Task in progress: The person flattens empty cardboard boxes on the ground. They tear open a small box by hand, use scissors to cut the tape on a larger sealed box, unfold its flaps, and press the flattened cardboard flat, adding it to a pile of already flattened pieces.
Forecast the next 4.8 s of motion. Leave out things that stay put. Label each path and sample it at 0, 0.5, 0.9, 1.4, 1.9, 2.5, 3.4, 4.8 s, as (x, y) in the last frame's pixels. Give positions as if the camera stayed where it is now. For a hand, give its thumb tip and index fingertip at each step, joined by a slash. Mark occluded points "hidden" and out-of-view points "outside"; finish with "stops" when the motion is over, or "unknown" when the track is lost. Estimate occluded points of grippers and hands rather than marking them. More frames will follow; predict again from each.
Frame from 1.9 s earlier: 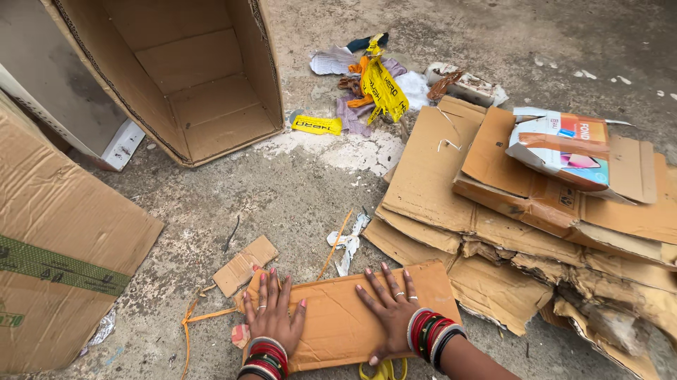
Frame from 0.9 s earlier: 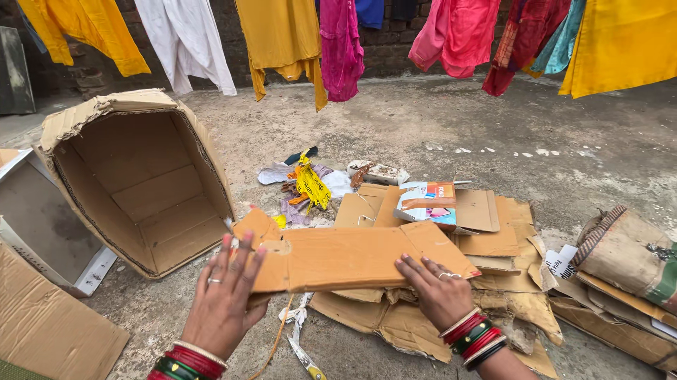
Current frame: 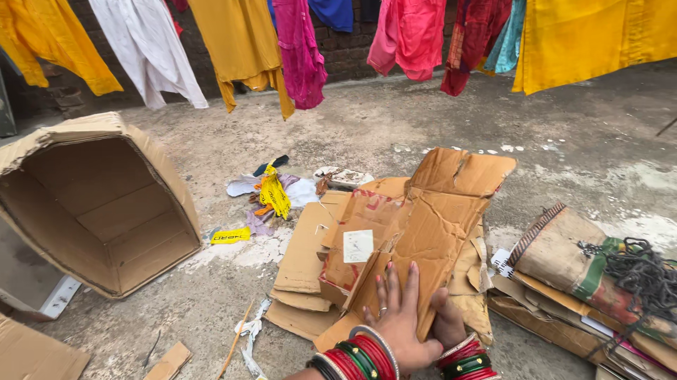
small orange-brown cardboard box: (410, 248) (406, 246) (433, 266) (392, 186) (342, 71) (398, 217) (386, 220) (389, 252)
left hand: (434, 353)/(406, 274) (376, 246)/(379, 243) (372, 233)/(375, 236) (413, 207)/(411, 195) (322, 70)/(355, 63) (366, 238)/(362, 227) (415, 290)/(427, 276) (372, 264)/(371, 244)
right hand: (446, 288)/(404, 267) (433, 259)/(458, 229) (484, 263)/(512, 223) (416, 224)/(451, 183) (359, 113)/(339, 68) (413, 245)/(395, 214) (391, 246)/(374, 208) (379, 270)/(398, 246)

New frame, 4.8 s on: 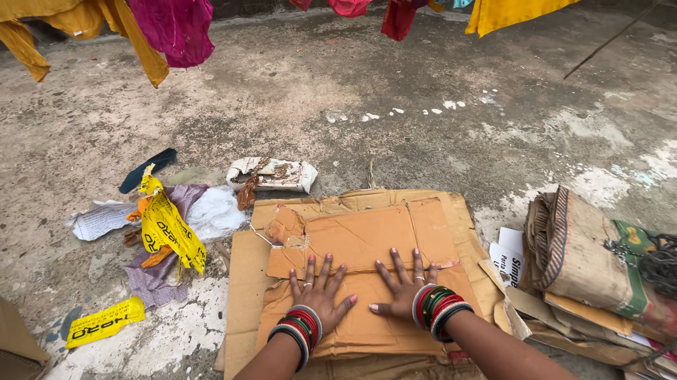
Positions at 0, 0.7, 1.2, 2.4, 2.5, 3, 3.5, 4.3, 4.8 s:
small orange-brown cardboard box: (365, 270) (361, 265) (318, 304) stops
left hand: (353, 298)/(341, 265) (340, 269)/(340, 256) (132, 353)/(127, 344) unknown
right hand: (369, 308)/(378, 262) (370, 256)/(376, 228) (142, 320)/(115, 304) unknown

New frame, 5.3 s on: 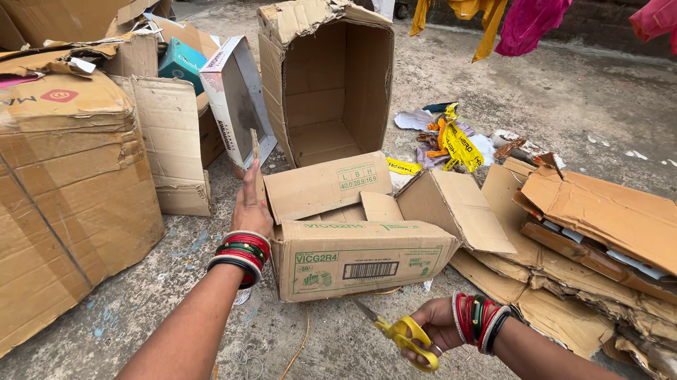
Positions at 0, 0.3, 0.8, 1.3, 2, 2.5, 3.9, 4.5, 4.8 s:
cardboard box with green tape and print: (358, 234) (352, 234) (357, 234) (325, 219) (297, 228) (294, 228) (236, 260) (233, 267) (228, 269)
yellow-handled scissors: (397, 332) (393, 266) (370, 200) (432, 89) (368, 187) (344, 192) (358, 251) (339, 246) (336, 245)
left hand: (264, 197)/(257, 145) (268, 217)/(310, 182) (301, 269)/(294, 234) (274, 152)/(245, 142) (201, 171)/(174, 216) (249, 169)/(221, 175) (287, 313)/(288, 255) (271, 312)/(284, 271) (269, 313)/(282, 273)
right hand: (401, 327)/(400, 345) (407, 282)/(408, 285) (354, 200)/(360, 212) (415, 117)/(425, 93) (352, 184)/(359, 200) (325, 195)/(331, 200) (356, 244)/(357, 264) (351, 237)/(334, 255) (340, 242)/(329, 258)

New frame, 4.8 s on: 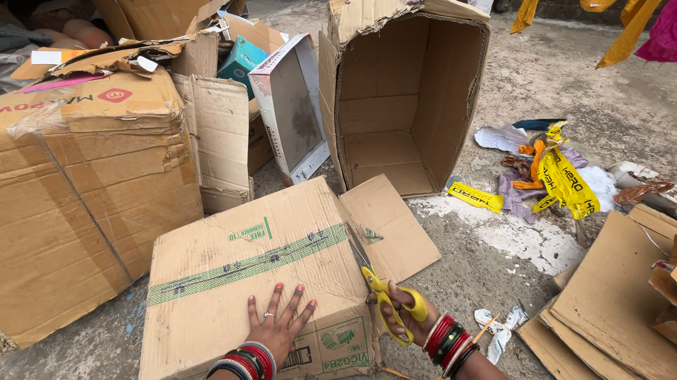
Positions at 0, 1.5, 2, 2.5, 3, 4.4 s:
cardboard box with green tape and print: (259, 287) (281, 303) (279, 299) (272, 302) (274, 305) (290, 297)
yellow-handled scissors: (379, 287) (419, 345) (411, 343) (404, 339) (409, 320) (448, 298)
left hand: (293, 346)/(315, 302) (354, 322)/(341, 284) (346, 331)/(334, 294) (345, 336)/(335, 296) (345, 337)/(333, 298) (254, 308)/(246, 270)
right hand: (384, 284)/(369, 297) (436, 346)/(406, 356) (428, 345)/(400, 357) (404, 348)/(407, 365) (419, 322)/(399, 334) (440, 313)/(441, 317)

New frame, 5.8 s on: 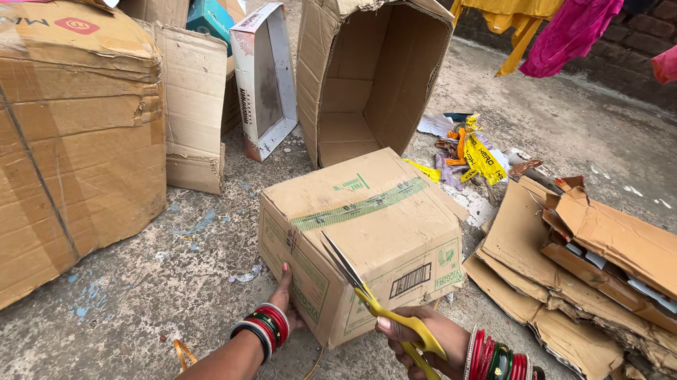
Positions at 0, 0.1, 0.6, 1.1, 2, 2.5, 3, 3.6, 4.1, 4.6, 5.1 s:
cardboard box with green tape and print: (360, 243) (356, 234) (358, 170) (371, 179) (371, 186) (378, 187) (379, 186) (388, 182) (384, 172) (385, 176) (399, 201)
yellow-handled scissors: (376, 306) (378, 292) (424, 238) (458, 238) (479, 278) (479, 278) (494, 274) (493, 250) (487, 231) (477, 236) (458, 256)
left hand: (286, 254)/(299, 278) (286, 240)/(295, 258) (294, 175)/(279, 167) (312, 164)/(325, 164) (324, 165)/(337, 170) (331, 165)/(340, 168) (333, 166)/(338, 167) (344, 168)/(342, 168) (369, 192)/(351, 170) (365, 180)/(319, 147) (382, 162)/(337, 101)
right hand: (381, 316)/(393, 342) (384, 296)/(391, 322) (448, 246)/(417, 266) (476, 253)/(448, 271) (506, 294)/(477, 303) (516, 289)/(486, 298) (522, 293)/(492, 300) (492, 271)/(489, 280) (487, 258)/(484, 265) (498, 269)/(478, 268) (486, 294)/(472, 274)

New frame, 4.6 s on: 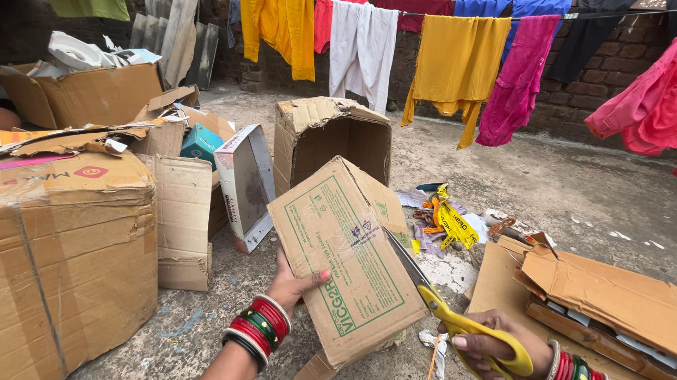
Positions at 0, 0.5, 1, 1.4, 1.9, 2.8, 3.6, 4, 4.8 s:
cardboard box with green tape and print: (349, 259) (361, 282) (365, 279) (368, 277) (384, 280) (325, 290) (293, 303) (288, 310) (266, 336)
yellow-handled scissors: (439, 308) (444, 329) (468, 343) (468, 340) (463, 313) (413, 314) (396, 271) (383, 283) (409, 341)
left hand: (327, 266)/(290, 239) (337, 248)/(298, 200) (343, 244)/(305, 198) (348, 246)/(310, 198) (360, 251)/(322, 200) (270, 280)/(233, 228) (249, 353)/(212, 331) (223, 356)/(187, 359) (369, 355)/(337, 313)
right hand: (461, 342)/(447, 342) (478, 370)/(463, 349) (491, 378)/(479, 360) (491, 376)/(483, 364) (460, 346)/(468, 323) (457, 326)/(420, 344) (381, 284)/(400, 273) (375, 302)/(387, 295) (417, 357)/(410, 356)

